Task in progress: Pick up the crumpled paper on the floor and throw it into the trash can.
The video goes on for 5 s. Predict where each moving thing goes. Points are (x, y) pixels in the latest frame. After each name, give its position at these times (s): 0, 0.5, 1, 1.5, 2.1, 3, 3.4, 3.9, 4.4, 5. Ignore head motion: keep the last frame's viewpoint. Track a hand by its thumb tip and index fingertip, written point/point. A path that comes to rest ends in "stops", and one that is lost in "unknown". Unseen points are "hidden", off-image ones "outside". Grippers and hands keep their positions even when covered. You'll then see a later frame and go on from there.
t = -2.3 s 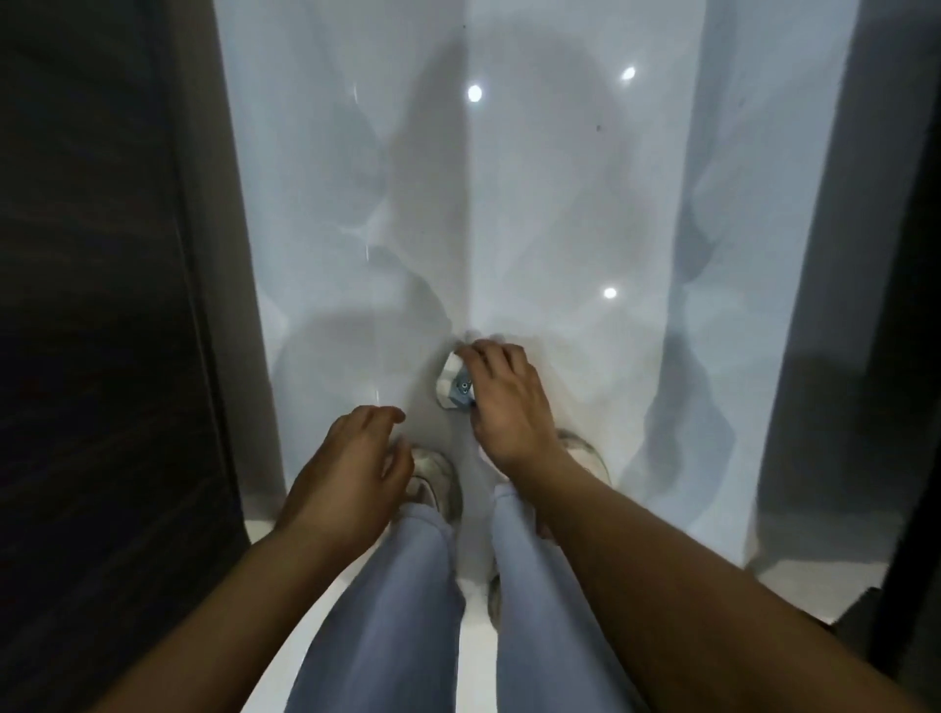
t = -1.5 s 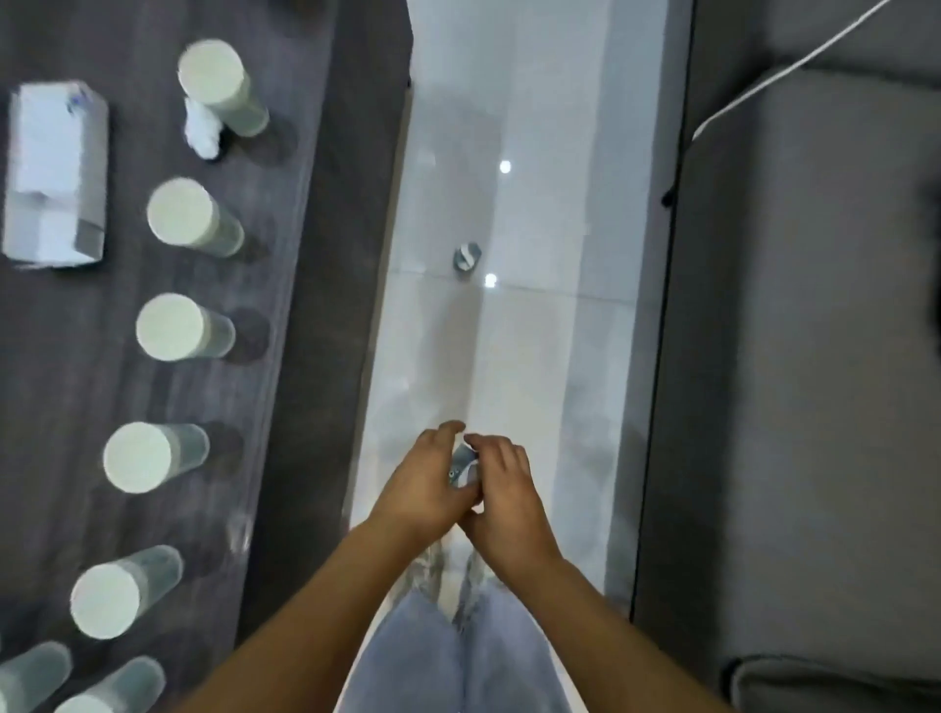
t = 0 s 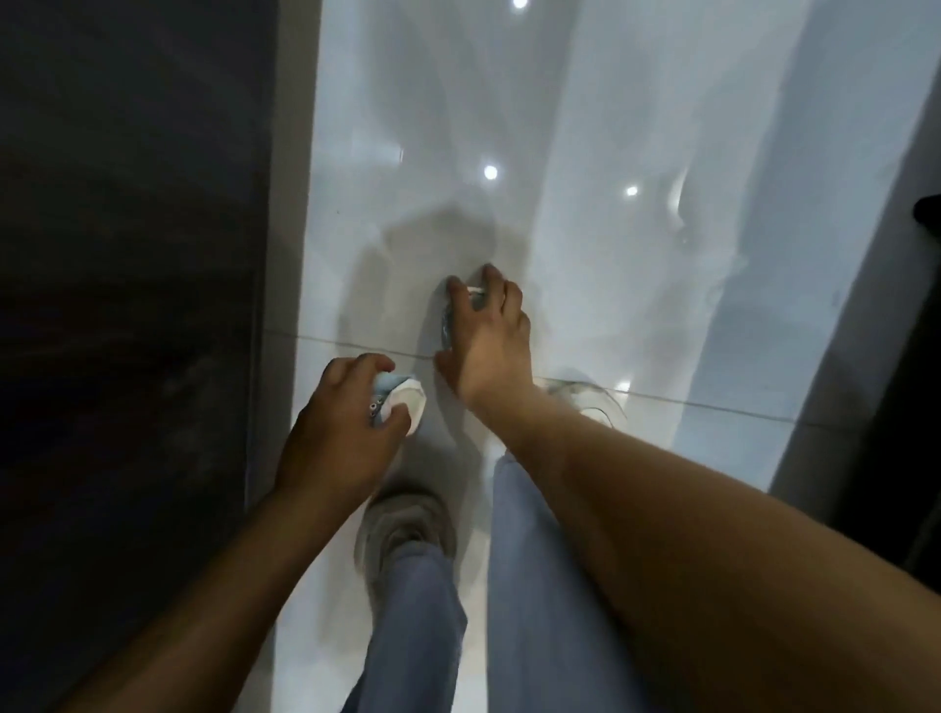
crumpled blue-and-white paper cup: (398, 400) (414, 439) hidden hidden hidden hidden hidden hidden hidden hidden
crumpled blue patterned paper cup: (462, 309) (507, 348) hidden hidden hidden hidden hidden hidden hidden hidden
left hand: (409, 402)/(391, 363) (420, 439)/(402, 365) unknown
right hand: (446, 347)/(457, 278) (501, 378)/(500, 287) unknown

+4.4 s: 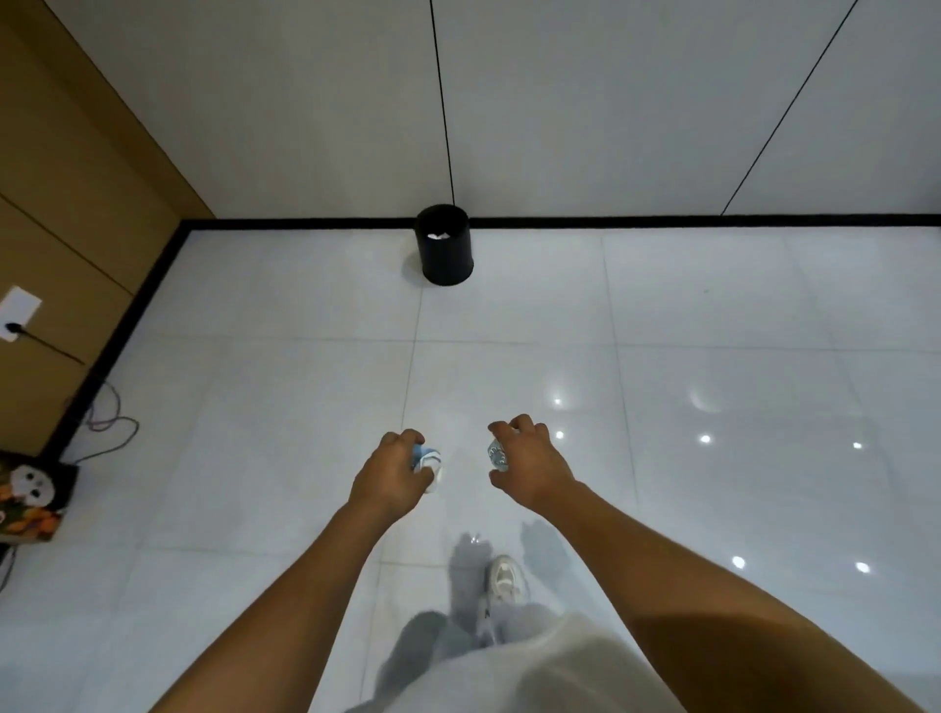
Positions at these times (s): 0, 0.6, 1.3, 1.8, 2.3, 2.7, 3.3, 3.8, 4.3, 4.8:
crumpled blue-and-white paper cup: (426, 462) (410, 241) (411, 129) (403, 140) (422, 160) (443, 173) hidden hidden hidden hidden
crumpled blue patterned paper cup: (497, 454) (466, 246) (448, 131) (434, 135) hidden hidden hidden hidden hidden hidden
left hand: (430, 464)/(420, 440) (410, 237)/(407, 228) (413, 126)/(409, 124) (404, 136)/(400, 136) (422, 158)/(420, 157) (440, 171)/(435, 171) (488, 131)/(493, 135) (586, 152)/(592, 158) (697, 219)/(704, 229) (888, 297)/(896, 311)
right hand: (497, 469)/(493, 424) (464, 256)/(465, 236) (448, 135)/(448, 124) (431, 138)/(436, 128) (440, 167)/(448, 163) (450, 174)/(458, 171) (493, 143)/(508, 146) (586, 177)/(607, 184) (692, 256)/(715, 275) (861, 333)/(888, 364)

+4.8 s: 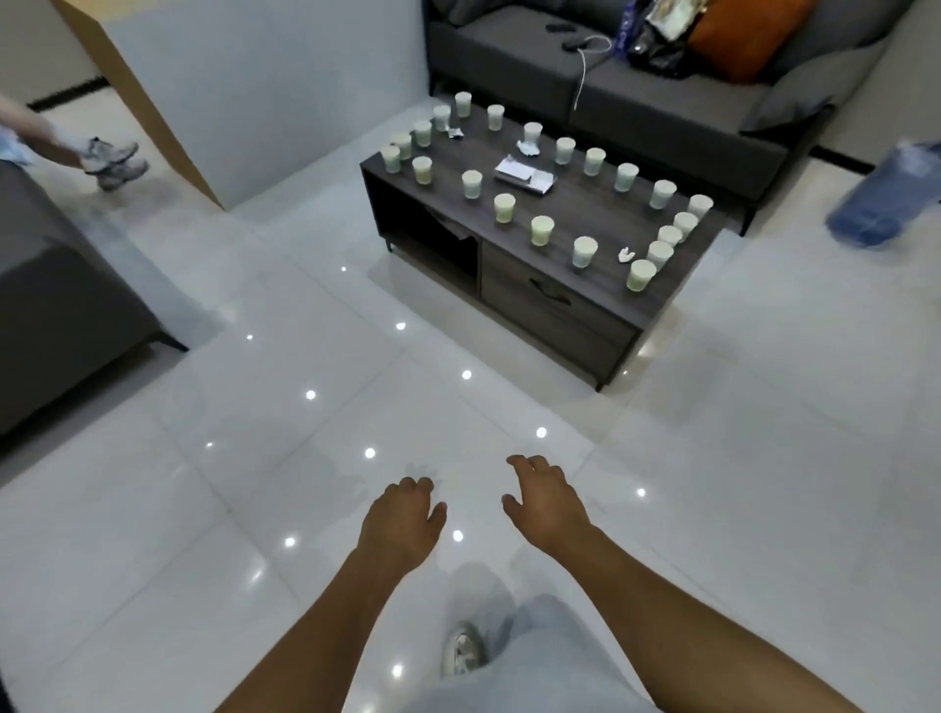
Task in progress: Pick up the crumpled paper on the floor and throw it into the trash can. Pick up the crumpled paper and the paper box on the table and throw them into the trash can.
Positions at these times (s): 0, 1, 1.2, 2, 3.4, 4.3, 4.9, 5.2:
small crumpled white tissue: (626, 254) (626, 254) (626, 254) (626, 254) (586, 214) (500, 164) (464, 142) (474, 143)
left hand: (442, 495)/(429, 480) (543, 216)/(536, 217) (555, 182)/(550, 186) (606, 185)/(601, 190) (587, 204)/(589, 201) (502, 155)/(503, 152) (464, 132)/(466, 131) (474, 132)/(476, 131)
right hand: (506, 490)/(511, 453) (587, 232)/(596, 223) (598, 209)/(607, 206) (627, 217)/(636, 217) (590, 207)/(593, 195) (524, 165)/(528, 160) (496, 140)/(502, 137) (510, 134)/(516, 132)

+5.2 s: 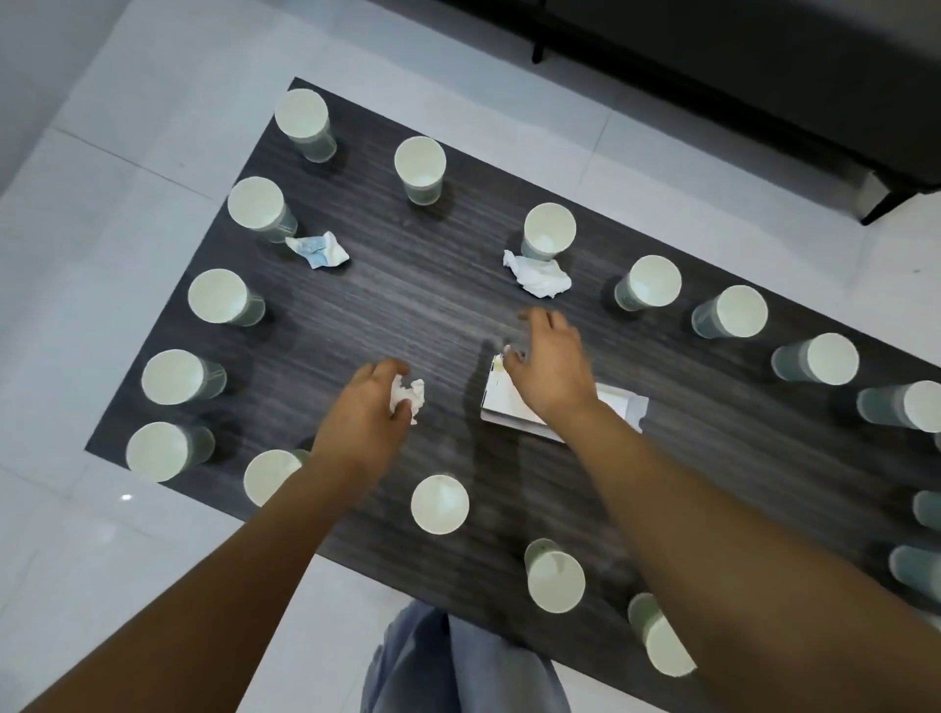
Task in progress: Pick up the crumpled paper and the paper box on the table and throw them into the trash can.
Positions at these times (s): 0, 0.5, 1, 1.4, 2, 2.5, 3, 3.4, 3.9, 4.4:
small crumpled white tissue: (409, 397) (432, 380) (436, 372) (445, 382) (542, 506) outside outside outside outside outside
larger crumpled white tissue: (538, 275) (538, 275) (517, 296) (518, 317) (681, 491) outside outside outside hidden hidden
left hand: (404, 396)/(403, 365) (432, 380)/(432, 352) (433, 371)/(435, 343) (445, 381)/(447, 353) (552, 537)/(570, 485) outside outside outside unknown
right hand: (513, 346)/(521, 313) (521, 307)/(527, 269) (530, 310)/(520, 273) (542, 333)/(528, 305) (717, 581)/(708, 497) outside outside outside unknown

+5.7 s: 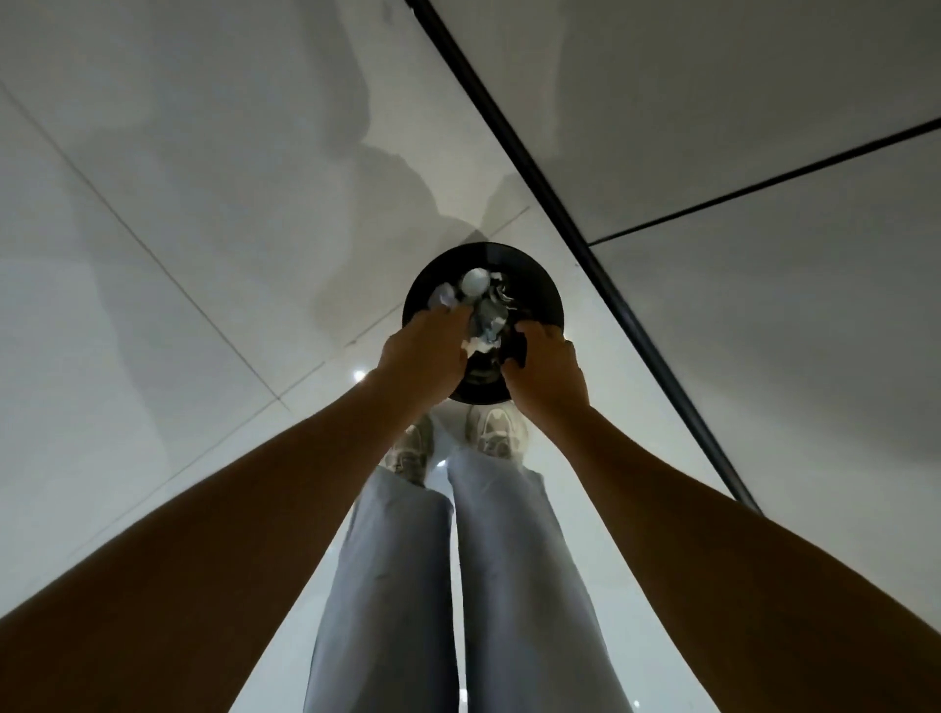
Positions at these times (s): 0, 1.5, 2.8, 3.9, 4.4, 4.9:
right hand: (516, 356)/(519, 322) outside outside outside outside outside

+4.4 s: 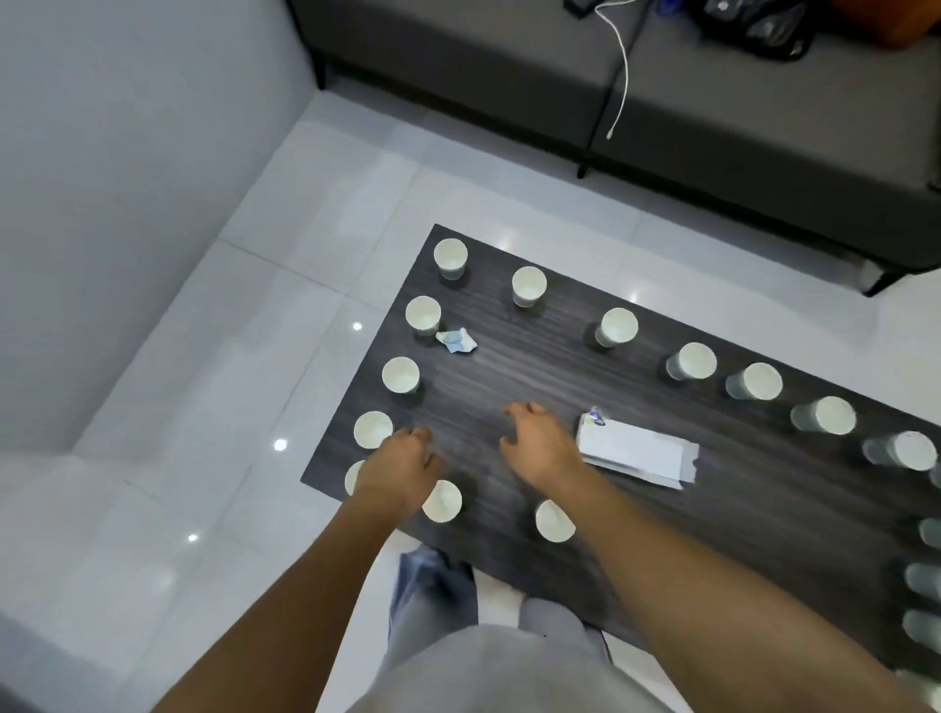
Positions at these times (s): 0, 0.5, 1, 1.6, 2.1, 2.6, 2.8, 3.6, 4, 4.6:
crumpled blue-and-white paper scrap: (457, 340) (457, 340) (449, 343) (467, 409) (531, 456) (575, 444) (572, 446) (628, 471) (710, 644) outside
flat white paper box: (637, 450) (637, 450) (637, 450) (637, 450) (637, 450) (637, 450) (630, 453) (703, 534) outside outside
left hand: (432, 450)/(425, 448) (409, 357)/(407, 346) (426, 351)/(424, 338) (453, 411)/(467, 382) (520, 463)/(531, 437) (569, 454)/(565, 431) (567, 454)/(563, 428) (620, 482)/(618, 452) (694, 650)/(708, 614) outside
right hand: (505, 433)/(509, 409) (458, 363)/(466, 338) (463, 353)/(456, 329) (471, 415)/(474, 392) (530, 468)/(541, 433) (627, 467)/(634, 414) (612, 470)/(611, 407) (670, 538)/(697, 472) outside outside

